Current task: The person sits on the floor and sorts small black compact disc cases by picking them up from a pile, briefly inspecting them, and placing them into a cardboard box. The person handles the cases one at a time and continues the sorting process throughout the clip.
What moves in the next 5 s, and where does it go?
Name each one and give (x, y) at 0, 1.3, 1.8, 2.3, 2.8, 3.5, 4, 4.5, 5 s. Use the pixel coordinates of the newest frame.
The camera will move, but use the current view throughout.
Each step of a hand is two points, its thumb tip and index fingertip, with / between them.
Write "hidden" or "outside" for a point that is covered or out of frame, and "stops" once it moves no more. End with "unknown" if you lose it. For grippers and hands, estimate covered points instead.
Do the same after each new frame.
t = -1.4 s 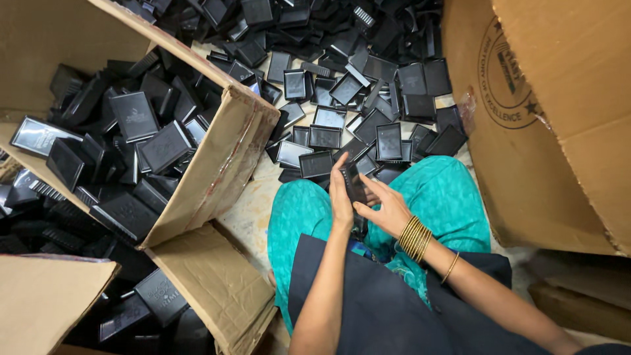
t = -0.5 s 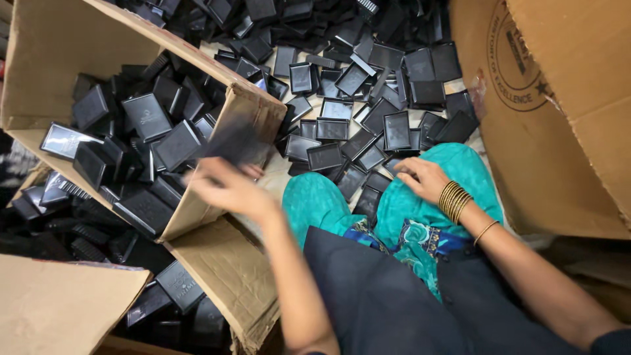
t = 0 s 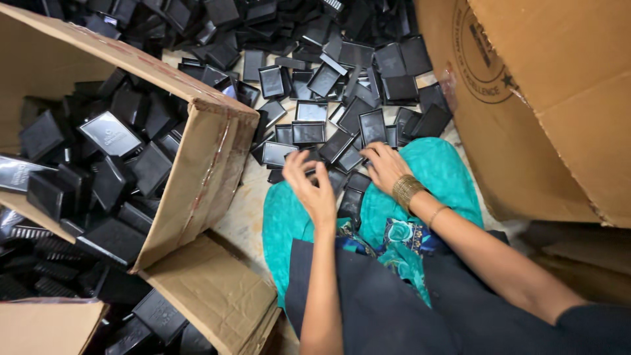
black plastic case: (350, 159) (381, 136) (361, 151) (359, 153) (338, 165) (326, 153) (350, 163) stops
left hand: (318, 165)/(306, 152) (342, 170)/(343, 154) (343, 172)/(339, 152) (341, 155)/(333, 150) (318, 147)/(334, 141) (339, 154)/(316, 137) (334, 152)/(337, 140) stops
right hand: (367, 168)/(362, 154) (379, 156)/(394, 132) (363, 171)/(372, 144) (361, 174)/(368, 147) (367, 161)/(372, 138) (369, 154)/(375, 134) (355, 182)/(354, 147) stops

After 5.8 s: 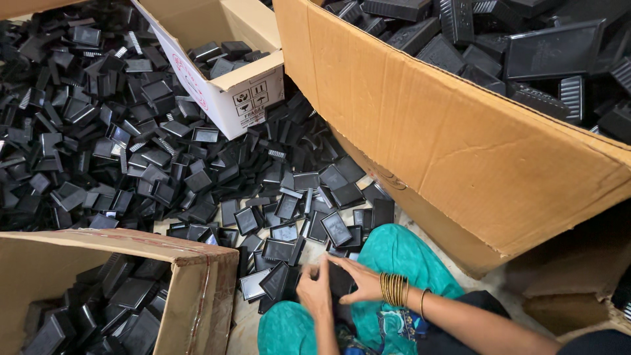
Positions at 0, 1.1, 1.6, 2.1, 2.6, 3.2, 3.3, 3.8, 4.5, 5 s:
black plastic case: hidden hidden (346, 309) (340, 289) (320, 263) (321, 256) (324, 258) (331, 243) (333, 248) (334, 254)
left hand: (323, 260)/(319, 271) (227, 270)/(236, 257) (256, 275)/(250, 270) (296, 277)/(275, 262) (307, 259)/(302, 255) (312, 261)/(304, 250) (309, 254)/(304, 247) (314, 247)/(308, 241) (304, 245)/(307, 240) (320, 248)/(318, 256)
right hand: (341, 303)/(329, 254) (351, 261)/(343, 260) (354, 309)/(339, 297) (339, 281)/(332, 268) (325, 273)/(322, 264) (338, 257)/(333, 239) (339, 263)/(326, 249) (335, 258)/(325, 240) (331, 263)/(319, 243) (333, 269)/(324, 259)

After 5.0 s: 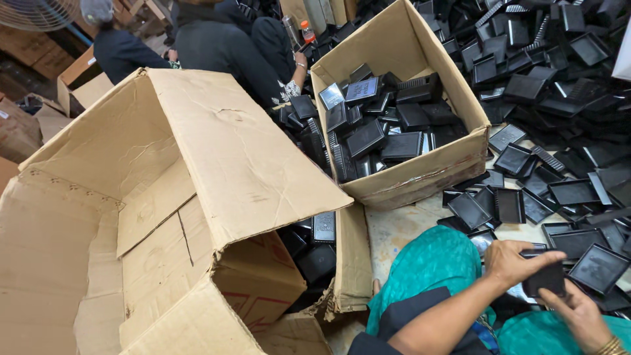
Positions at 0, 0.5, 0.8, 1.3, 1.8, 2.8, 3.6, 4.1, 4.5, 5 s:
black plastic case: (543, 276) (467, 153) (376, 108) stops
black plastic case: hidden hidden hidden hidden (547, 271) (548, 271) (561, 268) (535, 261) (544, 267) (527, 271)
left hand: (562, 260)/(538, 259) (464, 162)/(449, 157) (448, 153)/(442, 134) (267, 166)/(197, 175) (502, 246)/(498, 240) (566, 265)/(567, 261) (481, 203)/(485, 198) (553, 249)/(551, 251) (564, 276)/(554, 238) (535, 234)/(523, 230)
right hand: (535, 283)/(535, 268) (551, 286)/(539, 272) (516, 295)/(518, 279) (506, 284)/(511, 279) (549, 267)/(555, 274) (541, 272)/(551, 257) (565, 261)/(574, 255) (561, 258)/(543, 249) (560, 266)/(550, 252) (575, 270)/(569, 248)

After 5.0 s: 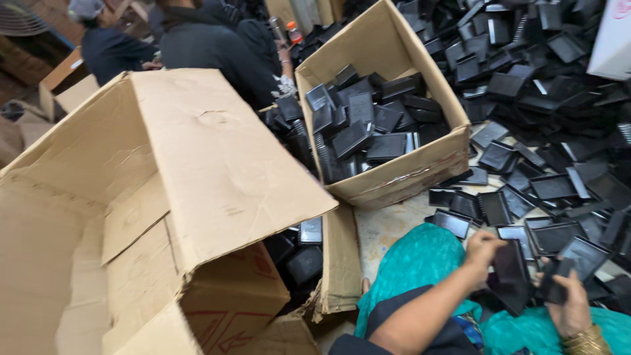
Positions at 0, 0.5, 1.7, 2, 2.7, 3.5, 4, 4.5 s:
black plastic case: (510, 266) (499, 236) (512, 264) (506, 262) (509, 262) (528, 260) (535, 259) (529, 256)
left hand: (516, 229)/(505, 226) (482, 214)/(511, 216) (509, 247)/(516, 240) (507, 250)/(506, 235) (508, 246)/(508, 235) (531, 240)/(528, 236) (543, 245)/(539, 230) (544, 237)/(532, 228)
right hand: (555, 263)/(550, 242) (554, 268)/(572, 252) (514, 268)/(528, 251) (508, 270)/(522, 251) (517, 269)/(533, 250) (524, 268)/(540, 248) (528, 266)/(539, 243) (539, 259)/(551, 245)

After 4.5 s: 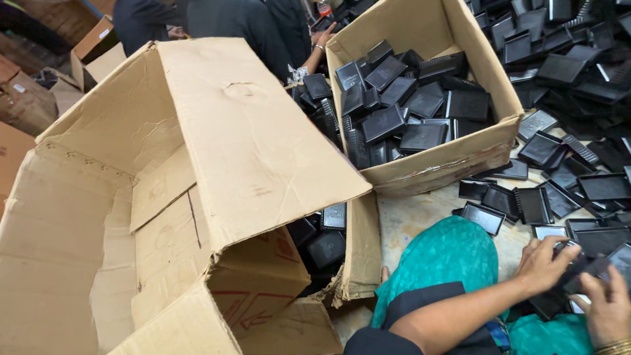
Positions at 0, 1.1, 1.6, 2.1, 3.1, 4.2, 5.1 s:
black plastic case: (569, 260) (560, 263) (493, 204) (427, 146) stops
black plastic case: (595, 274) (545, 292) (576, 261) (565, 259) (549, 272) (437, 86) (426, 108)
black plastic case: hidden hidden hidden hidden hidden (526, 285) (586, 262)
left hand: (590, 242)/(575, 231) (597, 256)/(559, 257) (433, 128)/(372, 120) (394, 99)/(362, 91) (573, 248)/(541, 247) (485, 136)/(466, 125) (584, 261)/(564, 238)
right hand: (578, 264)/(594, 250) (545, 272)/(548, 253) (567, 263)/(573, 245) (558, 262)/(562, 241) (541, 263)/(543, 238) (498, 299)/(500, 253) (554, 267)/(562, 244)

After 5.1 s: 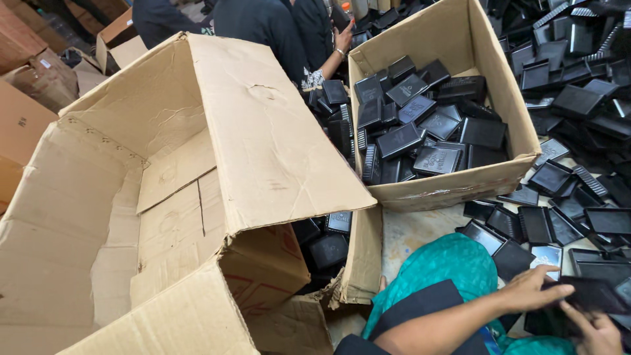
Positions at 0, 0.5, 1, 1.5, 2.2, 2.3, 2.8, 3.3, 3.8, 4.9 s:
black plastic case: (590, 294) (569, 310) (480, 247) (472, 248) (514, 264) (512, 265) (512, 267) (518, 289) (390, 102) (390, 102)
black plastic case: hidden hidden hidden hidden hidden hidden hidden (551, 314) (551, 314) (578, 300)
black plastic case: hidden hidden hidden hidden hidden hidden hidden hidden (518, 261) (520, 293)
left hand: (588, 293)/(569, 268) (592, 302)/(577, 267) (474, 228)/(489, 220) (463, 227)/(475, 221) (503, 240)/(521, 238) (505, 241)/(524, 239) (500, 240)/(524, 244) (530, 259)/(508, 262) (497, 215)/(496, 208) (549, 254)/(563, 266)
right hand: (556, 296)/(565, 274) (580, 291)/(563, 290) (535, 305)/(523, 305) (515, 274)/(545, 258) (509, 283)/(538, 258) (507, 285)/(536, 259) (517, 285)/(541, 268) (505, 323)/(512, 306) (489, 335)/(501, 323) (572, 319)/(581, 314)

